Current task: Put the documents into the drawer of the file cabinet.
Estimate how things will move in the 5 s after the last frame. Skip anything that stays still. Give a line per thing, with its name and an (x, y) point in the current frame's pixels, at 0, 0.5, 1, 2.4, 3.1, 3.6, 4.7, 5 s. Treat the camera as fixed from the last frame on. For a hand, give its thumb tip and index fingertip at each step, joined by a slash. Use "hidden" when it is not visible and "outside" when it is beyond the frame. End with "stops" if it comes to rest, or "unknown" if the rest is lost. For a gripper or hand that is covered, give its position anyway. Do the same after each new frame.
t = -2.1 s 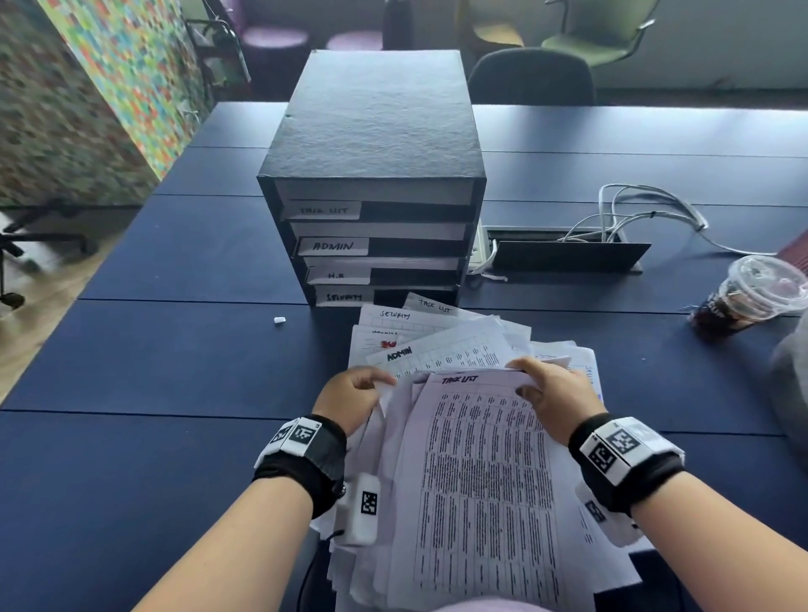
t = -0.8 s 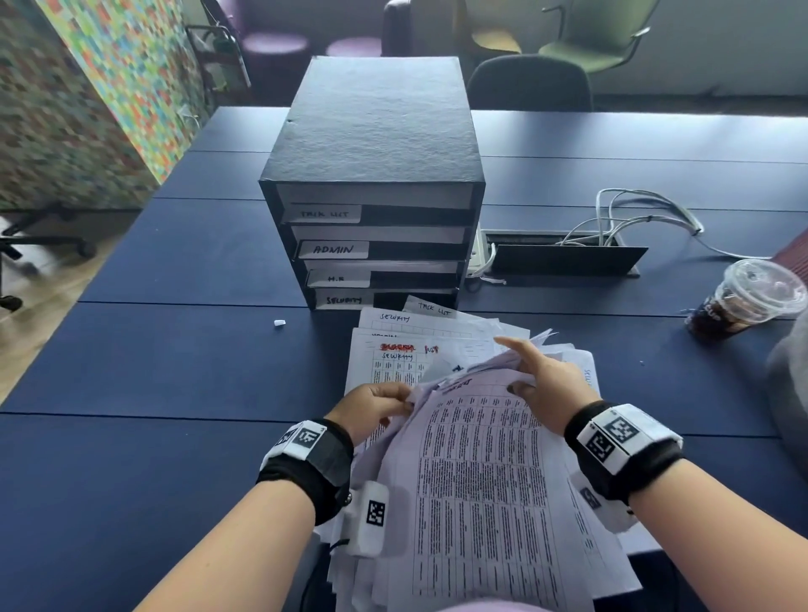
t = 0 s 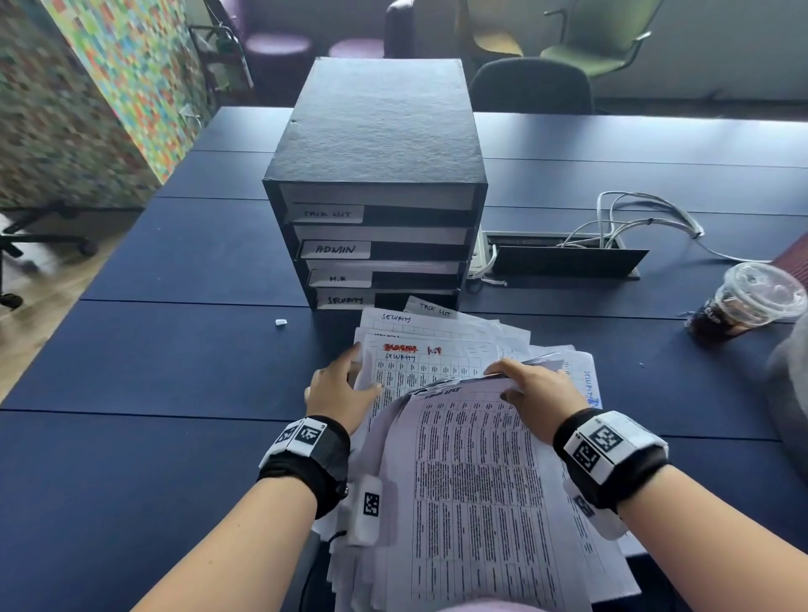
stack of printed sheets with bold TASK LIST heading: (475, 492) (475, 492) (477, 492) (474, 492) (476, 491) (486, 476) (456, 492) (456, 482)
left hand: (378, 380)/(361, 345) (372, 374)/(361, 374) (397, 389)/(384, 386) (418, 389)/(410, 381) (370, 366)/(371, 359) (399, 384)/(399, 379) (400, 398)/(384, 369) (407, 388)/(402, 362)
right hand: (503, 386)/(485, 370) (504, 387)/(487, 369) (504, 385)/(487, 369) (509, 385)/(491, 369) (508, 382)/(496, 372) (536, 374)/(527, 369) (498, 401)/(485, 371) (495, 399)/(483, 369)

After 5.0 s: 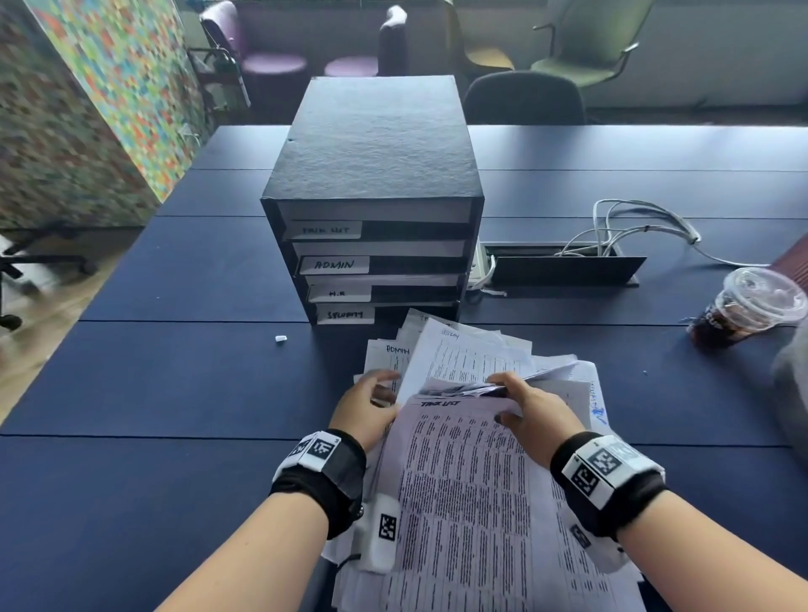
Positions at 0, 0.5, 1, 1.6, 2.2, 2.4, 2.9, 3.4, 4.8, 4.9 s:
printed sheet headed TASK LIST: hidden (450, 348) (450, 348) (450, 348) (450, 348) (450, 348) (450, 348) (450, 348) (408, 339) (390, 346)
left hand: (409, 403)/(404, 377) (383, 419)/(409, 407) (379, 398)/(379, 377) (392, 408)/(408, 402) (407, 382)/(412, 401) (411, 390)/(393, 373) (401, 399)/(387, 378) (403, 402)/(401, 384) (360, 359)/(364, 362) (343, 336)/(349, 337)
right hand: (499, 412)/(485, 381) (497, 409)/(489, 362) (494, 411)/(480, 363) (493, 410)/(478, 369) (494, 411)/(477, 375) (494, 412)/(476, 375) (495, 410)/(475, 375) (494, 411)/(476, 377) (511, 389)/(493, 369) (504, 392)/(492, 365)

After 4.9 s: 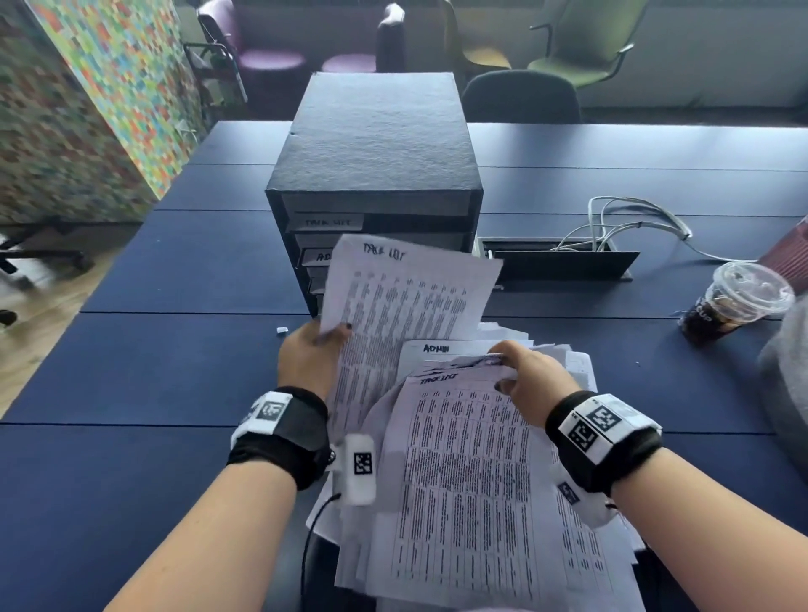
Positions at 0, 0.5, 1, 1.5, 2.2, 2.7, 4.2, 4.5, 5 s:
stack of printed sheets with bold TASK LIST heading: (467, 480) (461, 482) (488, 437) (484, 471) (474, 481) stops
printed sheet headed TASK LIST: (398, 322) (372, 240) hidden hidden hidden hidden hidden hidden hidden
few printed sheets headed Task List: hidden hidden hidden hidden hidden hidden (419, 352) (416, 346) (433, 331)
left hand: (345, 325)/(352, 326) (313, 257)/(302, 235) (414, 395)/(428, 358) (381, 428)/(419, 416) (413, 368)/(422, 385) (419, 389)/(390, 349) (413, 381)/(395, 360) (415, 388)/(410, 371) (429, 390)/(438, 394)
right hand: (502, 380)/(489, 354) (499, 385)/(489, 374) (527, 331)/(515, 312) (513, 365)/(508, 358) (479, 395)/(478, 387) (476, 388)/(476, 381) (477, 396)/(476, 394) (477, 397)/(476, 396) (480, 395)/(481, 389)

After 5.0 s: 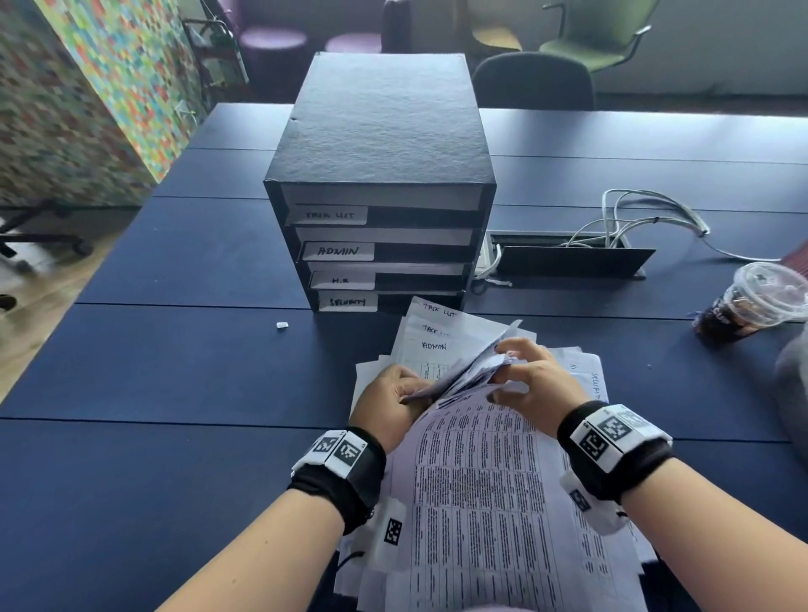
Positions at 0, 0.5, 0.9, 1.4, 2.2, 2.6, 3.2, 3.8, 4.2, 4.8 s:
stack of printed sheets with bold TASK LIST heading: (477, 492) (482, 485) (486, 487) (498, 504) (517, 469) (496, 470) (481, 490) (481, 483) stops
few printed sheets headed Task List: (439, 332) (430, 327) (397, 294) (384, 242) hidden hidden hidden hidden hidden hidden
left hand: (434, 393)/(443, 399) (385, 363)/(394, 354) (327, 286)/(332, 276) (268, 218)/(262, 191) (434, 384)/(455, 375) (433, 402)/(448, 372) (399, 375)/(409, 367) (441, 376)/(443, 383) (427, 373)/(403, 344) (417, 374)/(399, 344)
right hand: (487, 399)/(488, 392) (495, 383)/(497, 377) (499, 394)/(498, 386) (518, 394)/(509, 377) (538, 353)/(532, 327) (511, 368)/(517, 347) (498, 395)/(493, 387) (500, 391)/(495, 387) (492, 390)/(487, 386) (495, 392)/(496, 387)

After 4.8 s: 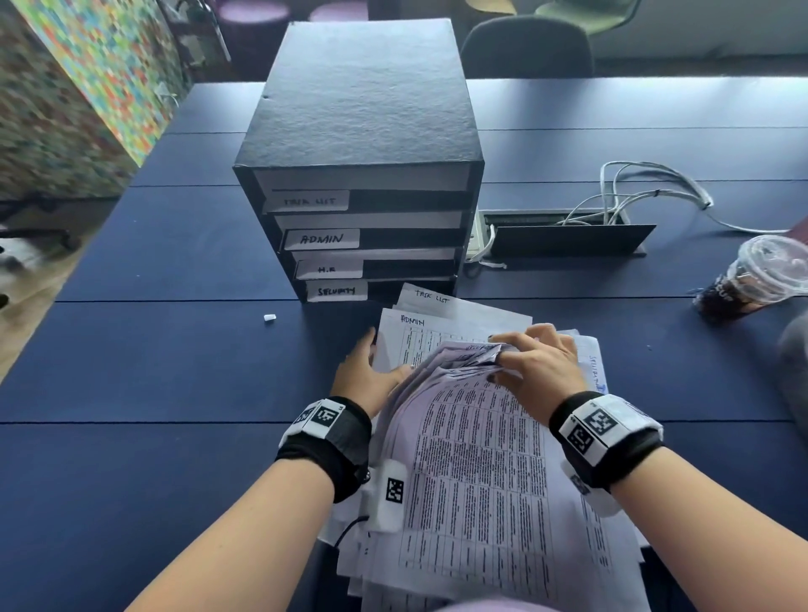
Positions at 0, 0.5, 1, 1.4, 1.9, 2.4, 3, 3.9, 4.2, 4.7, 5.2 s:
left hand: (408, 365)/(389, 334) (424, 370)/(434, 378) (407, 364)/(392, 352) (412, 364)/(406, 336) (412, 365)/(391, 336) (425, 365)/(429, 352) (419, 366)/(414, 345) (417, 372)/(424, 358) (415, 370)/(425, 330) (419, 369)/(439, 325) (412, 373)/(448, 343)

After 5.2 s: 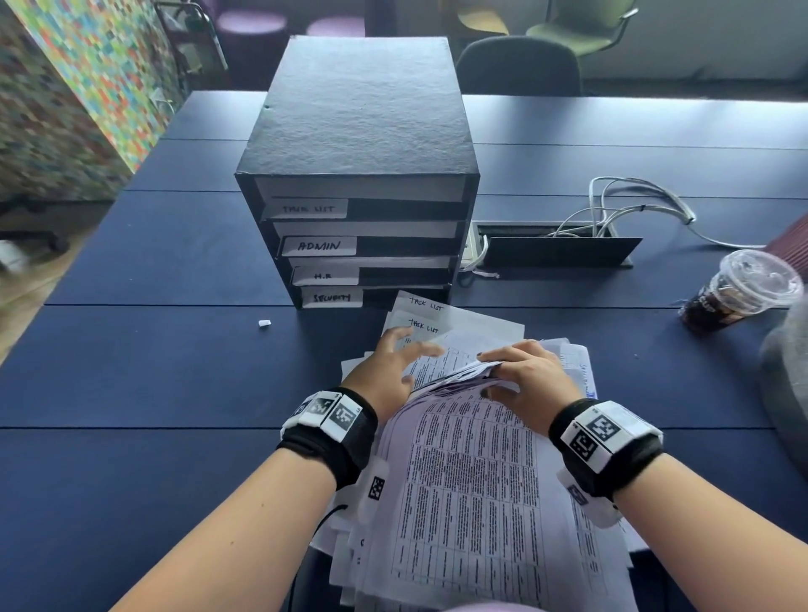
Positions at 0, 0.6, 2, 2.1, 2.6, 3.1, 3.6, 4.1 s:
greyish and red-marked Task List sheets: (448, 313) (448, 313) (444, 330) (446, 330) (443, 332) (440, 335) (471, 333) (421, 309)
left hand: (407, 378)/(442, 350) (411, 372)/(418, 370) (395, 380)/(393, 363) (401, 384)/(403, 373) (406, 380)/(399, 353) (401, 382)/(399, 359) (424, 390)/(447, 371) (364, 347)/(377, 331)
right hand: (480, 392)/(475, 380) (479, 389)/(479, 382) (475, 390)/(474, 379) (477, 391)/(476, 381) (476, 392)/(477, 382) (475, 388)/(477, 380) (481, 395)/(493, 388) (490, 377)/(493, 367)

